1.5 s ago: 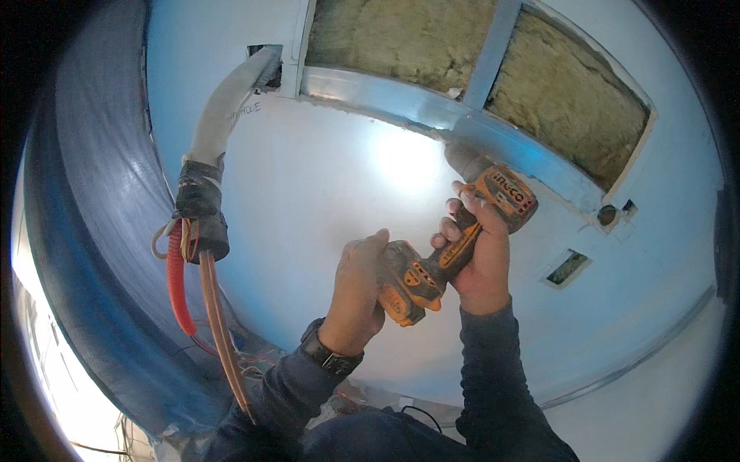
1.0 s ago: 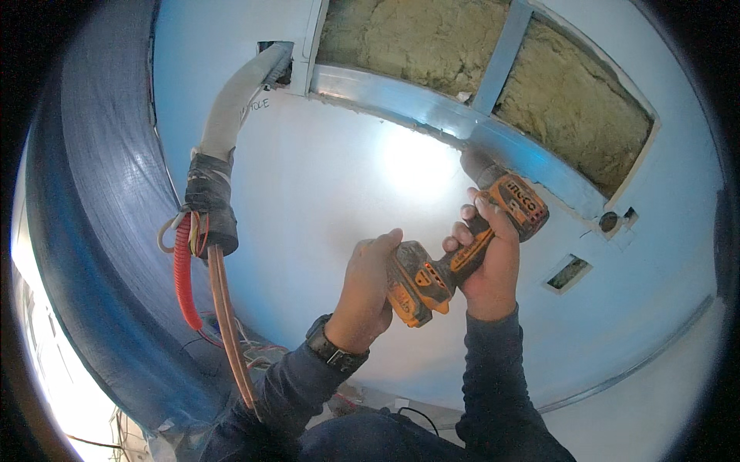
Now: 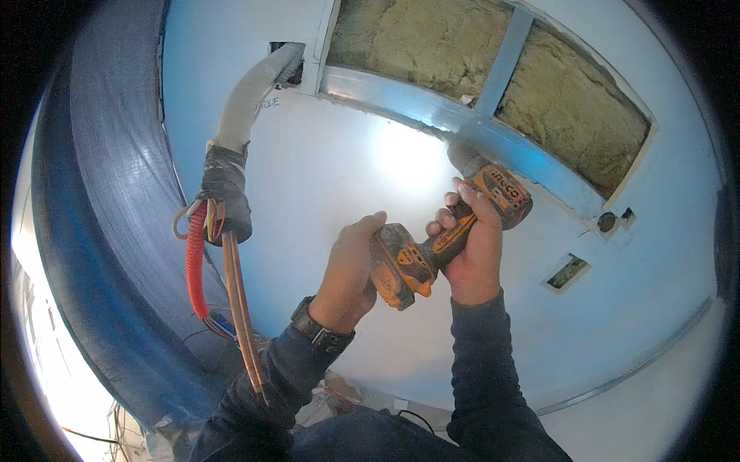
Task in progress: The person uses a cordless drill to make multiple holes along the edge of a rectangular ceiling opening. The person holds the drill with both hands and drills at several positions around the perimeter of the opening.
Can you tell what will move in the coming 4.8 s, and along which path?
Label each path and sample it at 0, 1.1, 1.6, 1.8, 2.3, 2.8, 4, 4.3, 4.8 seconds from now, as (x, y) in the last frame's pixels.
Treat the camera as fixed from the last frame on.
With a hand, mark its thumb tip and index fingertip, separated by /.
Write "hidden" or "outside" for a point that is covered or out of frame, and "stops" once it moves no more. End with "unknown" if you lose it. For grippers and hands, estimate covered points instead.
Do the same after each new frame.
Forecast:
orange and black cordless drill: (453, 236) (434, 226) (449, 230) (440, 228) (429, 223) (428, 225) (436, 203) (428, 198) (413, 178)
left hand: (372, 215)/(395, 225) (351, 204)/(370, 215) (366, 206)/(386, 220) (360, 205)/(380, 218) (346, 202)/(368, 213) (340, 207)/(363, 219) (343, 195)/(369, 203) (339, 208)/(352, 192) (317, 186)/(338, 176)
right hand: (468, 189)/(461, 185) (447, 178)/(442, 176) (459, 183)/(453, 179) (454, 183)/(449, 179) (442, 176)/(438, 173) (441, 180)/(436, 176) (447, 162)/(439, 156) (441, 156)/(436, 153) (435, 149)/(421, 134)

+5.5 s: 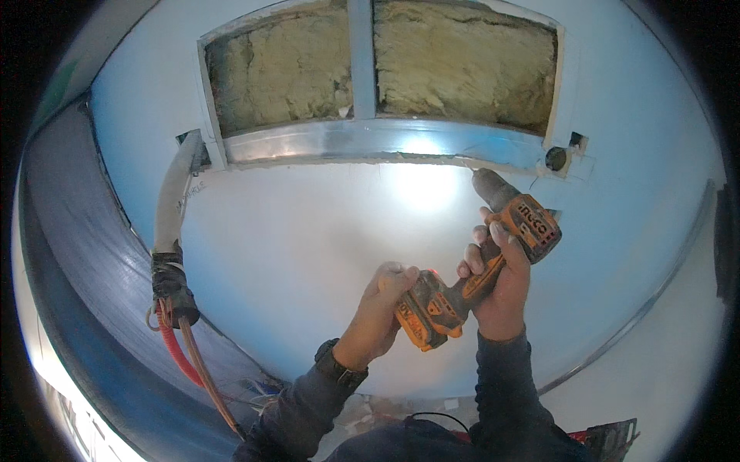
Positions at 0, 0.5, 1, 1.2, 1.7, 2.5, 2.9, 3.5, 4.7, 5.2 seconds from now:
orange and black cordless drill: (486, 273) (478, 274) (478, 277) (477, 279) (473, 281) (483, 287) (475, 285) (464, 283) (464, 280) (482, 294)
left hand: (404, 271)/(415, 274) (400, 266)/(412, 268) (398, 268)/(412, 271) (394, 268)/(409, 271) (390, 266)/(409, 275) (393, 277)/(409, 277) (389, 271)/(407, 274) (373, 267)/(390, 269) (371, 258)/(389, 259) (392, 277)/(401, 282)
right hand: (499, 229)/(486, 211) (493, 223)/(482, 214) (489, 229)/(480, 216) (487, 232)/(480, 218) (486, 231)/(478, 222) (498, 240)/(490, 223) (489, 236)/(482, 225) (478, 236)/(471, 224) (479, 236)/(473, 221) (500, 248)/(495, 229)

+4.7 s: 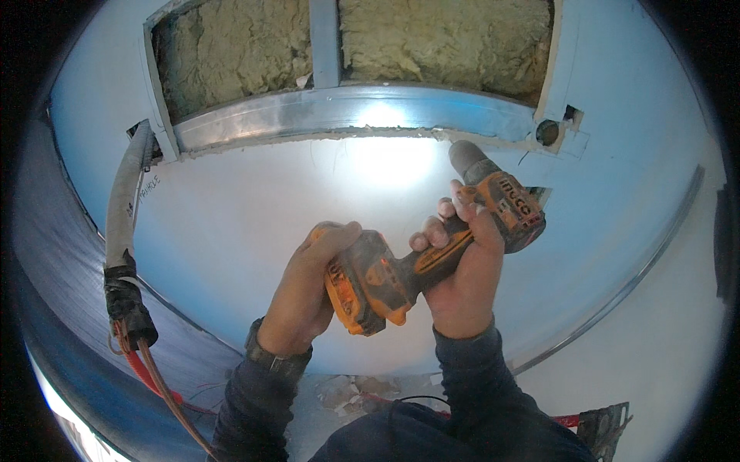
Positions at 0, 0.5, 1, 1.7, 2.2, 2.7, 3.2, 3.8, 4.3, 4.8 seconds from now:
orange and black cordless drill: (445, 252) (466, 270) (526, 257) (522, 249) (527, 244) (491, 266) (489, 252) (506, 250) (520, 252) (519, 255)
left hand: (337, 230)/(358, 228) (363, 252)/(373, 254) (459, 265)/(459, 258) (483, 262)/(486, 269) (486, 268)/(490, 271) (459, 274)/(470, 271) (456, 263)/(467, 263) (467, 274)/(471, 269) (474, 277)/(477, 270) (479, 283)/(478, 273)
right hand: (463, 204)/(454, 185) (489, 220)/(479, 195) (529, 224)/(521, 199) (505, 236)/(513, 211) (505, 249)/(515, 218) (464, 285)/(461, 284) (464, 259)/(463, 260) (478, 269)/(483, 232) (491, 263)/(499, 240) (496, 257)/(502, 237)

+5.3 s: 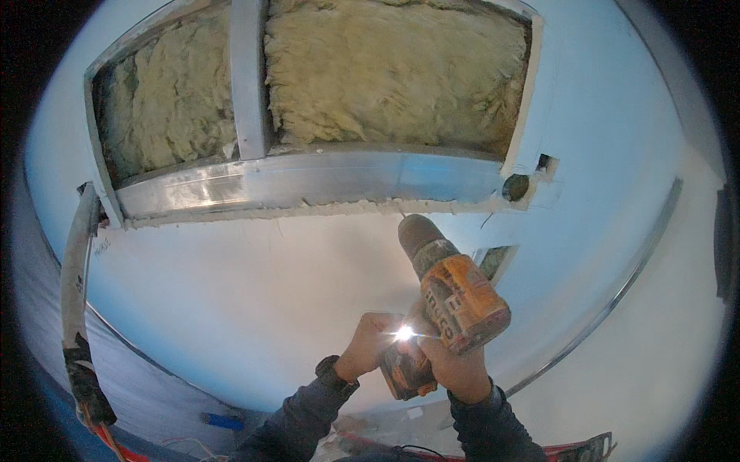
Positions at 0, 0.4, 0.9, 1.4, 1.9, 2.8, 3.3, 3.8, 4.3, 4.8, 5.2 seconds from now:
orange and black cordless drill: (445, 307) (449, 308) (458, 309) (461, 309) (468, 309) (469, 307) (471, 307) (475, 308) (473, 306) (478, 307) (479, 308)
left hand: (405, 326)/(415, 331) (411, 328)/(420, 326) (419, 329)/(429, 325) (423, 331)/(432, 325) (425, 335)/(434, 327) (426, 331)/(437, 325) (431, 337)/(436, 324) (424, 332)/(437, 321) (431, 335)/(440, 326) stops
right hand: (413, 328)/(414, 310) (408, 336)/(412, 319) (424, 334)/(426, 313) (423, 327)/(424, 315) (430, 328)/(441, 302) (432, 326)/(440, 299) (438, 324)/(447, 302) (442, 324)/(452, 303) (443, 325)/(451, 300) (450, 323)/(455, 301) (451, 323)/(456, 298)

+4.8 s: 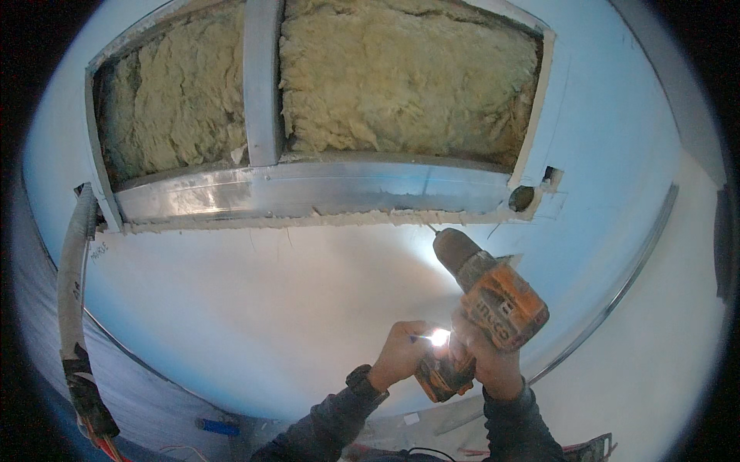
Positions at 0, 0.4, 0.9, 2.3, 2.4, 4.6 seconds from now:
orange and black cordless drill: (483, 313) (484, 314) (486, 316) (525, 343) (529, 346) (520, 329)
left hand: (435, 341)/(448, 329) (436, 341)/(446, 330) (440, 341)/(449, 332) (203, 160)/(209, 148) (202, 160)/(206, 150) unknown
right hand: (458, 329)/(462, 308) (459, 329)/(463, 304) (457, 329)/(465, 307) (561, 327)/(546, 310) (564, 330)/(549, 312) (498, 338)/(509, 318)

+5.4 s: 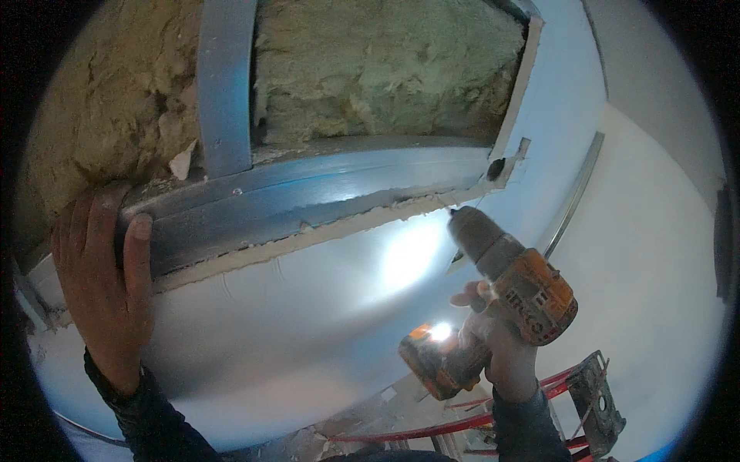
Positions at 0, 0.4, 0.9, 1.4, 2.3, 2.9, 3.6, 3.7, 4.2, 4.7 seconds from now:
orange and black cordless drill: (506, 303) (467, 311) (484, 308) (487, 323) (476, 323) (471, 326) (471, 329) (455, 340) (485, 317) (503, 312)
left hand: (131, 222)/(106, 195) (135, 223)/(109, 192) (130, 226)/(104, 197) (129, 231)/(103, 202) (133, 233)/(106, 204) (130, 234)/(105, 204) (126, 240)/(101, 211) (124, 241)/(98, 211) (117, 249)/(93, 218) (103, 250)/(82, 221)
right hand: (475, 316)/(477, 287) (427, 343)/(429, 308) (460, 327)/(463, 306) (453, 340)/(458, 316) (454, 336)/(454, 313) (434, 349)/(440, 324) (431, 358)/(434, 329) (429, 361)/(431, 336) (464, 332)/(465, 312) (478, 325)/(485, 299)

